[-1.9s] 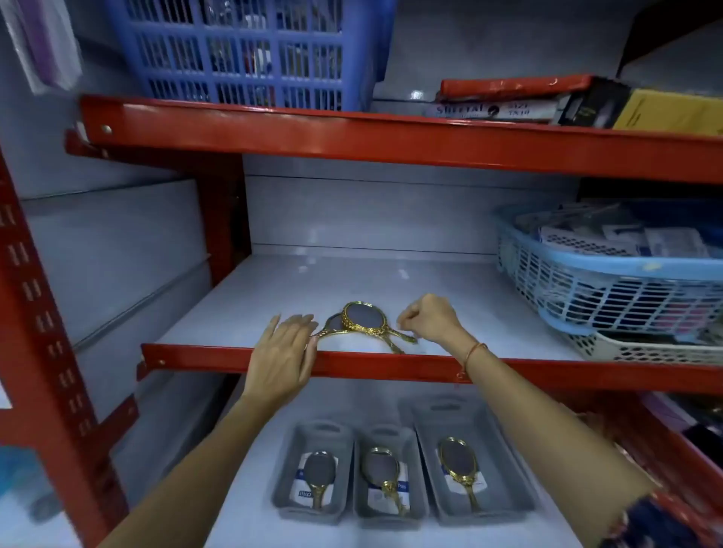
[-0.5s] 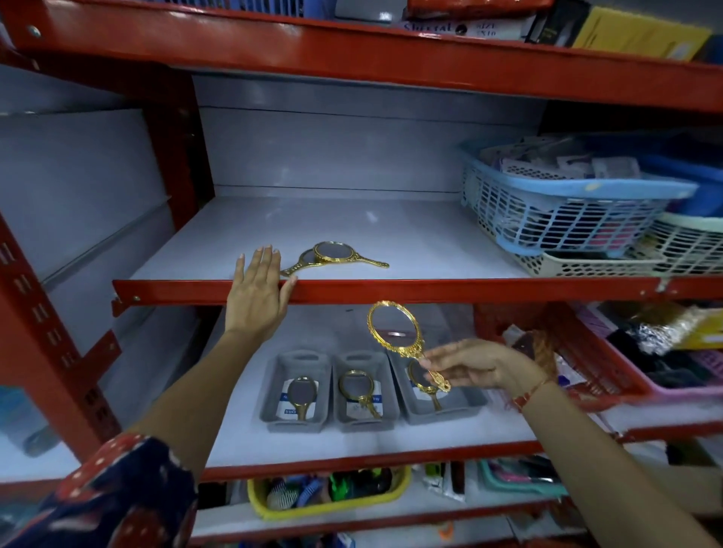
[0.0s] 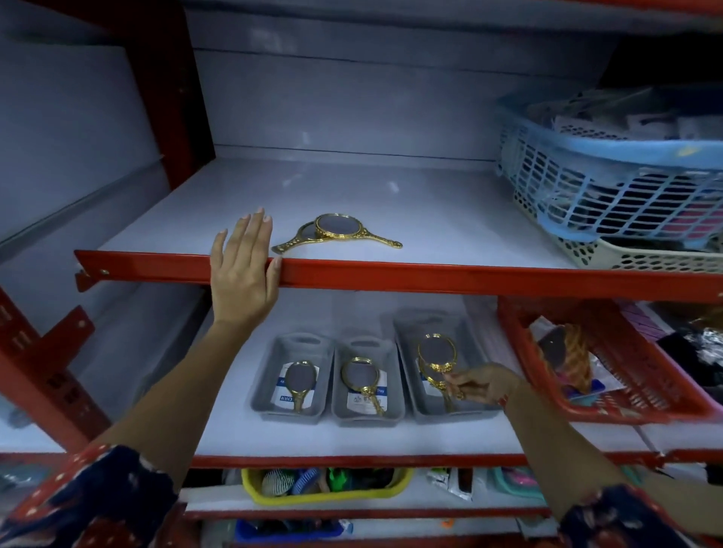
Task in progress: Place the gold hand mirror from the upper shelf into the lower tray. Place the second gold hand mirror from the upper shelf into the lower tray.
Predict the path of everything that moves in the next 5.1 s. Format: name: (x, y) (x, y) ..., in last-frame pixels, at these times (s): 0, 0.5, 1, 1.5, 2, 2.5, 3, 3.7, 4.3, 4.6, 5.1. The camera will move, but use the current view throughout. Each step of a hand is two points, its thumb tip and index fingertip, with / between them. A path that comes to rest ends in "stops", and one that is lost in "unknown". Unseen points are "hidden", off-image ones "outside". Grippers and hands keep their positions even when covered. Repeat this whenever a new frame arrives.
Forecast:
ornate oval gold hand mirror: (430, 357) (442, 370) stops
round gold hand mirror: (348, 228) (348, 228) (348, 228) (348, 228) (346, 228) (353, 218) (362, 316) (360, 371) (355, 377) stops

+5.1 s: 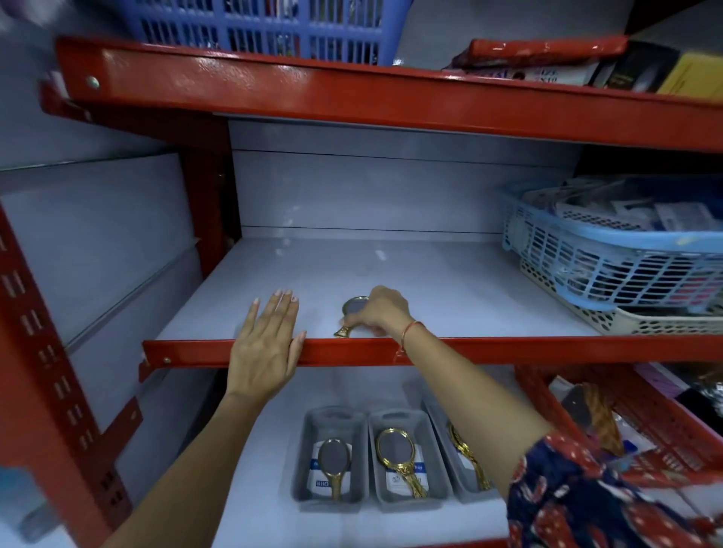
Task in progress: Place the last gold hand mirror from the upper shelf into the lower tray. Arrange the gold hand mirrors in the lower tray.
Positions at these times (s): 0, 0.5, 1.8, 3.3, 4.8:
small gold hand mirror: (354, 311) (368, 310) (345, 429) (334, 455) (337, 463)
left hand: (298, 324)/(287, 302) (297, 323)/(289, 299) (296, 331)/(297, 299) (313, 418)/(329, 446) (390, 428)/(405, 462)
right hand: (337, 321)/(366, 318) (385, 328)/(395, 326) (354, 461)/(353, 457) (339, 465)/(332, 476) (415, 465)/(420, 473)

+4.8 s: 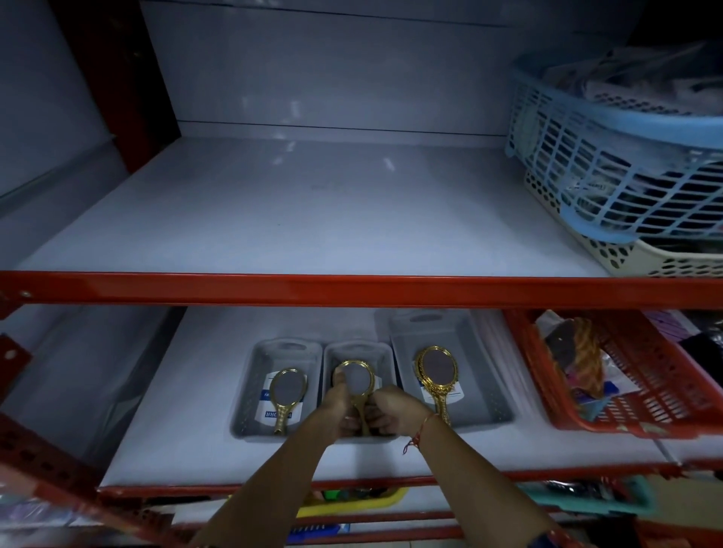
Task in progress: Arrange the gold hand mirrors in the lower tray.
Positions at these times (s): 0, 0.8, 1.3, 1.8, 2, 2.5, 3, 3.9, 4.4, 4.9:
ornate oval gold hand mirror: (437, 375) (440, 373) (441, 374) (435, 378) (436, 378) (438, 378) (443, 406) stops
small gray plastic tray: (278, 389) (278, 389) (278, 389) (278, 389) (278, 389) (278, 389) (278, 389) (278, 389) (281, 403) (281, 425)
small gray plastic tray: (360, 388) (360, 388) (360, 388) (360, 388) (360, 388) (360, 388) (364, 404) (365, 418) (364, 422) (366, 425)
large gray plastic tray: (448, 372) (448, 372) (448, 372) (448, 372) (448, 372) (448, 372) (453, 390) (458, 407) stops
left hand: (342, 365)/(359, 397) (397, 346)/(412, 363) (438, 364)/(458, 406) (438, 366)/(441, 390) (437, 368)/(447, 393) (414, 377)/(418, 382) (371, 463)/(397, 433) (320, 448)/(332, 416) (281, 460)/(310, 433) (302, 502)/(308, 485)
right hand: (367, 402)/(368, 412) (432, 373)/(428, 380) unknown

